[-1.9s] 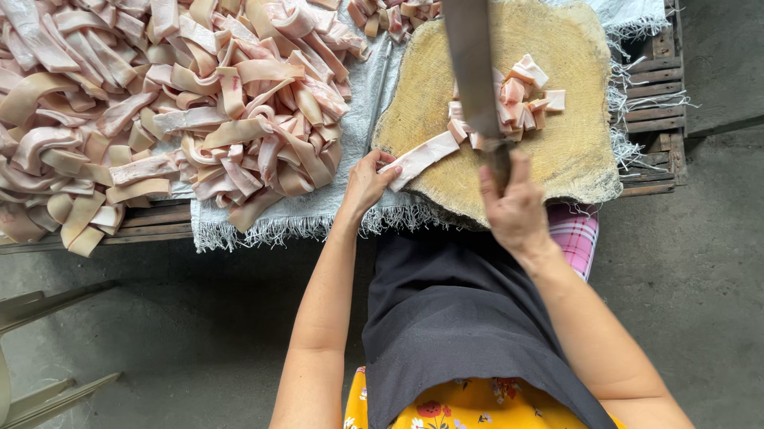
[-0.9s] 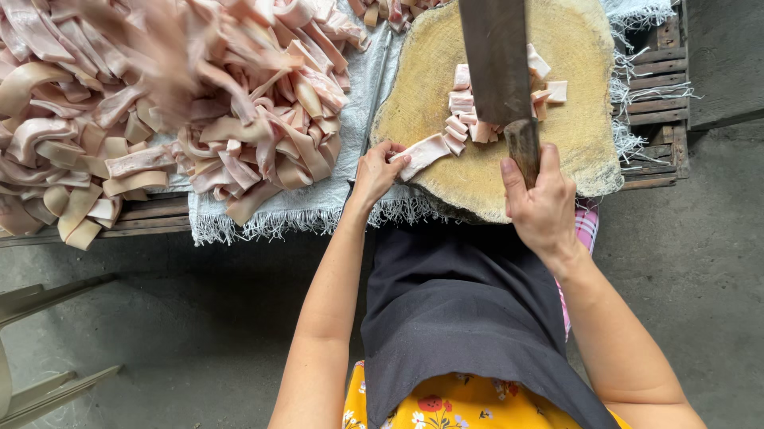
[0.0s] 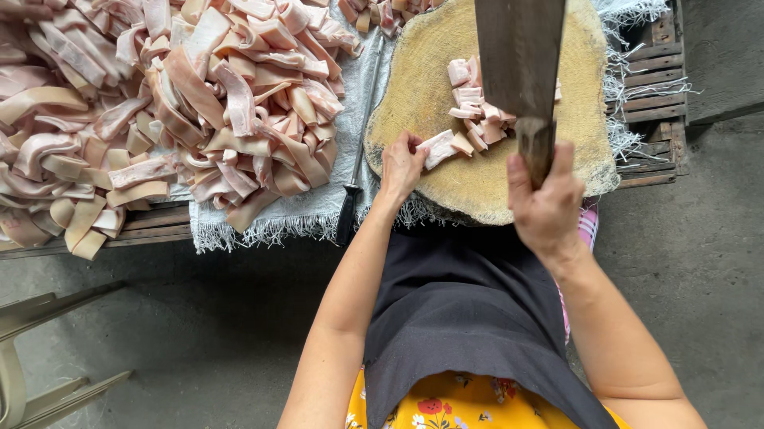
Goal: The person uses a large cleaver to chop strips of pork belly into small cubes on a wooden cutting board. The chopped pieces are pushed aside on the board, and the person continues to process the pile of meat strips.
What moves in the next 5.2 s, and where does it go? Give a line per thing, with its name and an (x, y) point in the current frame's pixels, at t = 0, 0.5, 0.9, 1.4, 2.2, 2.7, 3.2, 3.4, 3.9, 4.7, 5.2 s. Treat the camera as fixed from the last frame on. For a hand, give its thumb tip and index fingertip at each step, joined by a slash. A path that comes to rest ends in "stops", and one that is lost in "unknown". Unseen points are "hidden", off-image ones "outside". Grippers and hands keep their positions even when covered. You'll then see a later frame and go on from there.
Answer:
large metal cleaver: (523, 74) (468, 128) (466, 96) (437, 125) (469, 152) (518, 105) (493, 120) (492, 120) (453, 135) (449, 136) (502, 95)
pork belly strip: hidden hidden (319, 42) (319, 42) (336, 59) (377, 62) (446, 165) (440, 165) (428, 170) (411, 170) (427, 161)
bunch of chopped pork cubes: (480, 105) (480, 105) (480, 105) (480, 105) (480, 105) (555, 53) (525, 86) stops
left hand: (426, 148)/(418, 143) (402, 146)/(405, 129) (443, 164)/(429, 135) (431, 151)/(423, 139) (365, 82)/(353, 69) (363, 76)/(347, 28) (404, 170)/(401, 154) (398, 174)/(386, 174) (389, 175)/(382, 173) (376, 170)/(371, 164) (393, 172)/(388, 167)
right hand: (515, 157)/(530, 159) (495, 195)/(509, 192) (488, 181)/(501, 174) (467, 188)/(484, 182) (511, 206)/(526, 196) (537, 173)/(543, 177) (518, 188)/(534, 186) (513, 186)/(528, 176) (479, 197)/(498, 188) (477, 191)/(492, 182) (498, 176)/(513, 167)

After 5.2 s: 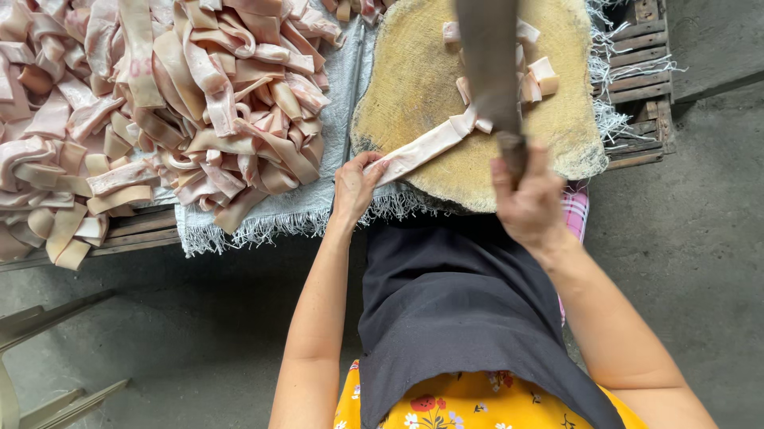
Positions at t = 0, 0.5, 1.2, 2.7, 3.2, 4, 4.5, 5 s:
large metal cleaver: (494, 77) (488, 70) (445, 77) (463, 72) (481, 67) (421, 118) (441, 80) (472, 100)
pork belly strip: (419, 150) (405, 158) (415, 153) (420, 146) (421, 141) (420, 143) (416, 138) hidden
bunch of chopped pork cubes: (525, 74) (525, 74) (525, 74) (525, 74) (525, 74) (525, 74) (525, 74) (502, 63)
left hand: (386, 162)/(381, 157) (385, 162)/(380, 158) (396, 156)/(392, 151) (406, 146)/(398, 140) (406, 144)/(403, 137) (401, 142)/(397, 129) (399, 138)/(385, 106) (315, 116)/(316, 80)
right hand: (493, 162)/(509, 151) (499, 159)/(513, 154) (466, 173)/(483, 161) (471, 168)/(490, 162) (491, 161)/(507, 154) (452, 184)/(467, 174) (469, 171)/(478, 164) (493, 168)/(509, 165)

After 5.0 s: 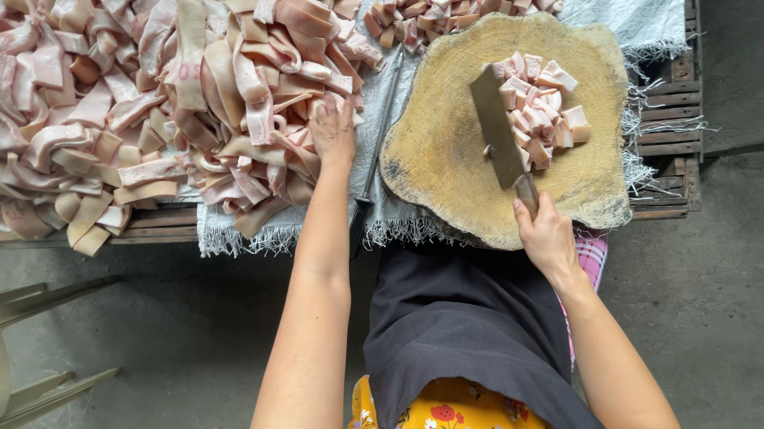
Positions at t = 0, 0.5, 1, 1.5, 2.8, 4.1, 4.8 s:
large metal cleaver: (500, 133) (504, 123) (501, 126) (498, 127) (462, 127) (484, 98) (524, 101)
pork belly strip: (339, 107) (343, 128) (353, 154) (348, 151) (412, 172) (415, 169) (424, 166)
bunch of chopped pork cubes: (537, 105) (549, 119) stops
left hand: (341, 130)/(346, 96) (337, 172)/(351, 156) (346, 187)/(333, 179) (333, 160)/(336, 153) (376, 184)/(370, 174) (393, 174)/(387, 164) (412, 170)/(405, 161)
right hand: (515, 201)/(529, 199) (511, 194)/(531, 192) (507, 195)/(525, 193) (506, 198)/(523, 192) (485, 191)/(498, 187) (503, 185)/(513, 185) (507, 189)/(518, 185)

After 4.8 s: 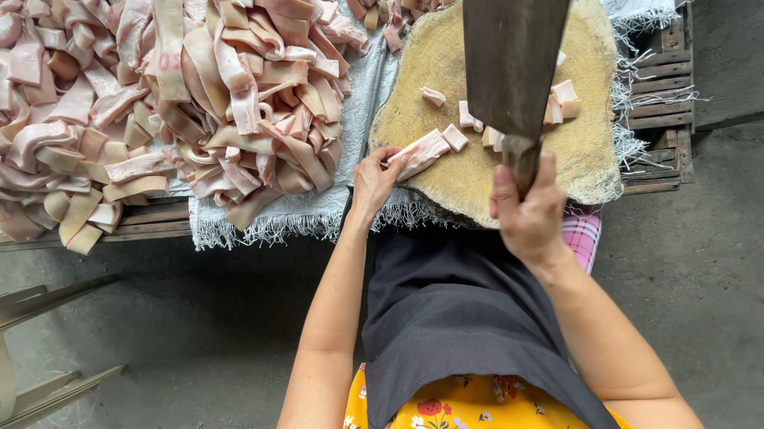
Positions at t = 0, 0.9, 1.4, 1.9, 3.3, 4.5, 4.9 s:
large metal cleaver: (513, 81) (443, 124) (437, 123) (431, 127) (526, 70) (488, 111) (477, 111)
pork belly strip: hidden hidden hidden hidden hidden (410, 131) (409, 158)
left hand: (405, 158)/(397, 150) (408, 148)/(404, 143) (414, 145)/(408, 143) (420, 146)/(414, 140) (415, 136)/(418, 115) (364, 128)/(375, 137) (362, 181)/(359, 177)
right hand: (499, 173)/(510, 169) (474, 191)/(484, 191) (462, 192)/(477, 186) (458, 189)/(474, 180) (520, 146)/(522, 154) (506, 175)/(519, 180) (498, 180)/(511, 175)

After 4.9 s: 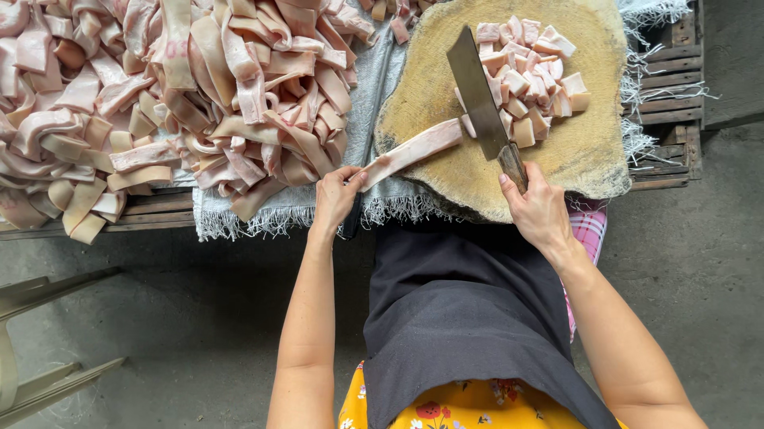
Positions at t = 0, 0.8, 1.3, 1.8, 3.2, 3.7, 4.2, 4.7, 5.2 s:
large metal cleaver: (481, 102) (484, 68) (457, 85) (443, 109) (488, 70) (453, 91) (440, 115) (422, 118) (615, 69)
left hand: (364, 174)/(361, 170) (371, 168)/(369, 162) (372, 166)/(368, 159) (375, 165)/(374, 159) (405, 147)/(402, 141) (407, 143)/(407, 139) (410, 141)/(409, 138) (414, 142)/(411, 139) (473, 141)/(445, 112)
right hand: (501, 172)/(514, 167) (501, 150)/(515, 150) (488, 164)/(496, 165) (475, 173)/(486, 170) (497, 158)/(509, 156) (488, 177)/(502, 170) (473, 183)/(483, 180) (457, 187)/(473, 181) (585, 158)/(598, 161)

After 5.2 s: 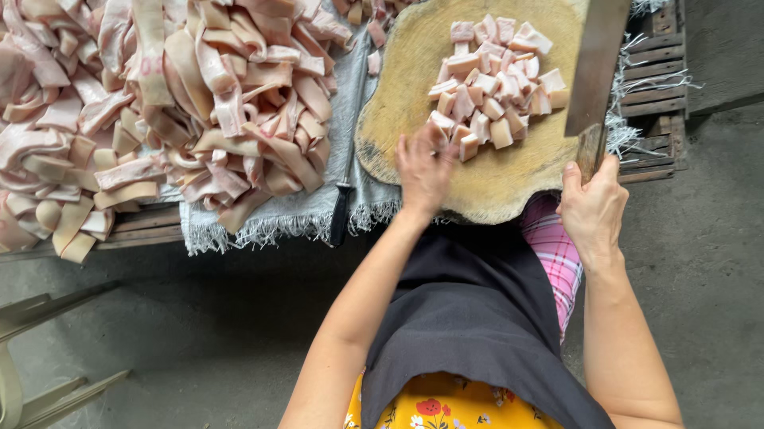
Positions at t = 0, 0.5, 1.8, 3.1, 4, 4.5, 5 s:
large metal cleaver: (596, 74) (546, 35) (475, 109) (464, 112) (466, 110) (471, 111) (435, 94)
pork belly strip: hidden hidden hidden (314, 162) (300, 163) (417, 143) (410, 146)
narrow pink pork strip: hidden hidden outside (340, 128) stops
bunch of chopped pork cubes: (494, 81) (490, 21) hidden hidden hidden hidden hidden
left hand: (459, 148)/(429, 119) (486, 81)/(486, 46) (312, 7)/outside (289, 145)/(297, 144) (296, 168)/(283, 155) (388, 147)/(378, 144) (379, 153)/(373, 156)
right hand: (569, 163)/(583, 165) (511, 122)/(528, 128) (491, 190)/(507, 181) (483, 192)/(501, 173) (488, 190)/(501, 178) (481, 182)/(496, 172) (462, 166)/(478, 151)

